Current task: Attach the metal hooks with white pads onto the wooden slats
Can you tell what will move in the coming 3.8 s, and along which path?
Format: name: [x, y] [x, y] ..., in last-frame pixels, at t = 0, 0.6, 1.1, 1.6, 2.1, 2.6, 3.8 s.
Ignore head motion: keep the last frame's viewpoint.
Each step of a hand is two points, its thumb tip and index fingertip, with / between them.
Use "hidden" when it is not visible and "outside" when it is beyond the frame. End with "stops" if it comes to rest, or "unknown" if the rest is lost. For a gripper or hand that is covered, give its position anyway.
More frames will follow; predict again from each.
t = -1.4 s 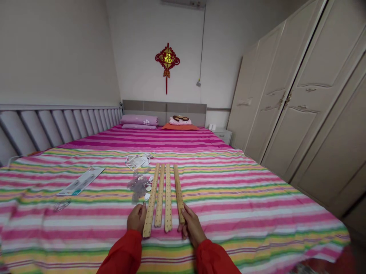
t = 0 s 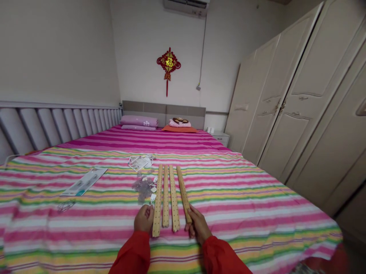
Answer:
metal hook with white pad: [153, 197] [153, 197] [153, 197] [153, 197] [153, 197] [153, 197] [167, 200]
left hand: [152, 206]/[150, 215] [153, 206]/[150, 215] [153, 207]/[150, 215] [154, 207]/[150, 215] [151, 206]/[149, 213] [154, 205]/[149, 203] [164, 202]/[161, 200]
right hand: [188, 207]/[188, 204] [188, 207]/[188, 204] [188, 207]/[188, 204] [188, 207]/[187, 205] [188, 210]/[187, 206] [189, 212]/[186, 208] [192, 213]/[190, 210]

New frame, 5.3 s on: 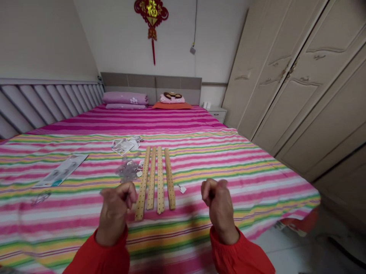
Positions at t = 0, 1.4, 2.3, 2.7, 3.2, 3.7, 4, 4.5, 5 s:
metal hook with white pad: [182, 189] [183, 188] [173, 192] [174, 194] [172, 196] stops
left hand: [99, 193]/[131, 205] [168, 198]/[167, 204] [171, 191]/[167, 194] [168, 195]/[168, 196] [165, 201]/[170, 198] [165, 206]/[174, 198] [166, 206]/[173, 199] [164, 202]/[171, 194] [168, 203]/[172, 194]
right hand: [224, 179]/[206, 200] [184, 191]/[185, 175] [175, 192]/[176, 187] [175, 188]/[174, 189] [170, 190]/[170, 193] [171, 190]/[168, 193] [170, 190]/[170, 191] [174, 191]/[175, 196] [173, 190]/[175, 195]

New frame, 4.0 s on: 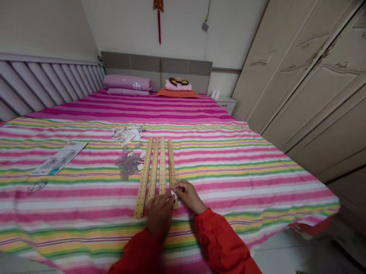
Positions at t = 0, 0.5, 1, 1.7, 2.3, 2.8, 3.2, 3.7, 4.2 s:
metal hook with white pad: [140, 167] [140, 167] [140, 167] [140, 167] [140, 167] [140, 166] [143, 168] [149, 172] [156, 177]
left hand: [168, 204]/[175, 197] [166, 200]/[173, 191] [170, 201]/[175, 192] [169, 201]/[175, 192] [161, 191]/[167, 186] [138, 171]/[140, 167] [140, 168]/[139, 168] [129, 162]/[131, 162] [156, 174]/[157, 173]
right hand: [172, 188]/[172, 189] [177, 189]/[177, 194] [176, 188]/[178, 193] [179, 186]/[178, 187] [177, 188]/[178, 184] [179, 188]/[178, 187] [179, 188]/[178, 188] [179, 189]/[179, 188] [180, 184]/[178, 185]

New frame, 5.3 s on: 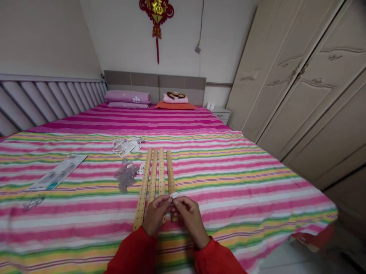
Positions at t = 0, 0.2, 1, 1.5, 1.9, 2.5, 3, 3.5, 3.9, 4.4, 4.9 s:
metal hook with white pad: hidden hidden hidden hidden hidden hidden hidden hidden [141, 169] [155, 184] [168, 190]
left hand: [172, 198]/[172, 196] [175, 200]/[174, 197] [172, 194]/[173, 187] [170, 197]/[174, 189] [170, 196]/[176, 191] [167, 199]/[174, 190] [167, 201]/[174, 191] [137, 173]/[140, 169] [139, 171]/[141, 170] [153, 188]/[152, 184] [170, 194]/[168, 187]
right hand: [175, 200]/[174, 203] [177, 196]/[178, 198] [173, 187]/[175, 187] [173, 187]/[174, 188] [173, 187]/[175, 188] [174, 190]/[175, 187] [174, 190]/[175, 187] [176, 184]/[174, 188] [176, 184]/[174, 189] [176, 185]/[176, 189] [168, 191]/[168, 188]

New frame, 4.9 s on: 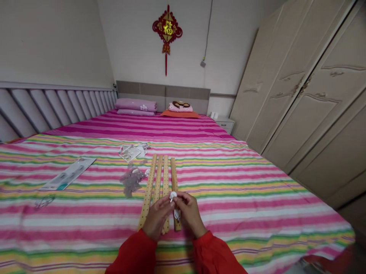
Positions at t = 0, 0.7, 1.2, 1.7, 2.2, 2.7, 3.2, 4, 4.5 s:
metal hook with white pad: [173, 196] [175, 194] [176, 189] stops
left hand: [174, 201]/[172, 194] [178, 196]/[176, 193] [177, 190]/[175, 183] [178, 187]/[177, 187] [175, 187]/[177, 185] [172, 190]/[177, 187] [172, 190]/[177, 188] [171, 198]/[176, 188] [170, 192]/[175, 186]
right hand: [173, 197]/[173, 195] [174, 196]/[174, 193] [177, 190]/[176, 188] [177, 187]/[179, 184] [177, 183]/[178, 184] [176, 184]/[175, 184] [176, 184]/[175, 184] [177, 186]/[177, 181] [178, 184]/[178, 180]

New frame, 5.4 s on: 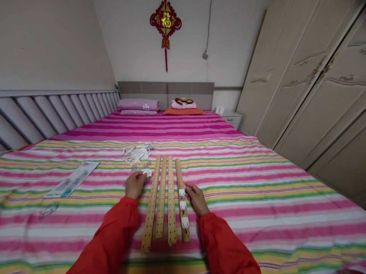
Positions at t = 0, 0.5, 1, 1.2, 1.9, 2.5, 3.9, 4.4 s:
metal hook with white pad: [148, 173] [145, 182] [155, 193] [157, 198] [175, 191] [176, 196] [181, 182] [180, 183]
metal hook with white pad: [146, 174] [141, 184] [153, 191] [155, 195] [147, 193] stops
left hand: [147, 173]/[147, 174] [145, 183]/[142, 184] [156, 191]/[155, 191] [156, 196]/[156, 195] [146, 193]/[150, 187] [173, 196]/[174, 197] [180, 186]/[184, 181] [178, 185]/[182, 183]
right hand: [186, 187]/[185, 185] [186, 188]/[185, 186] [165, 194]/[166, 182] [159, 197]/[159, 189] [173, 193]/[174, 184] [178, 195]/[175, 190] [182, 179]/[183, 178] [181, 179]/[181, 178]

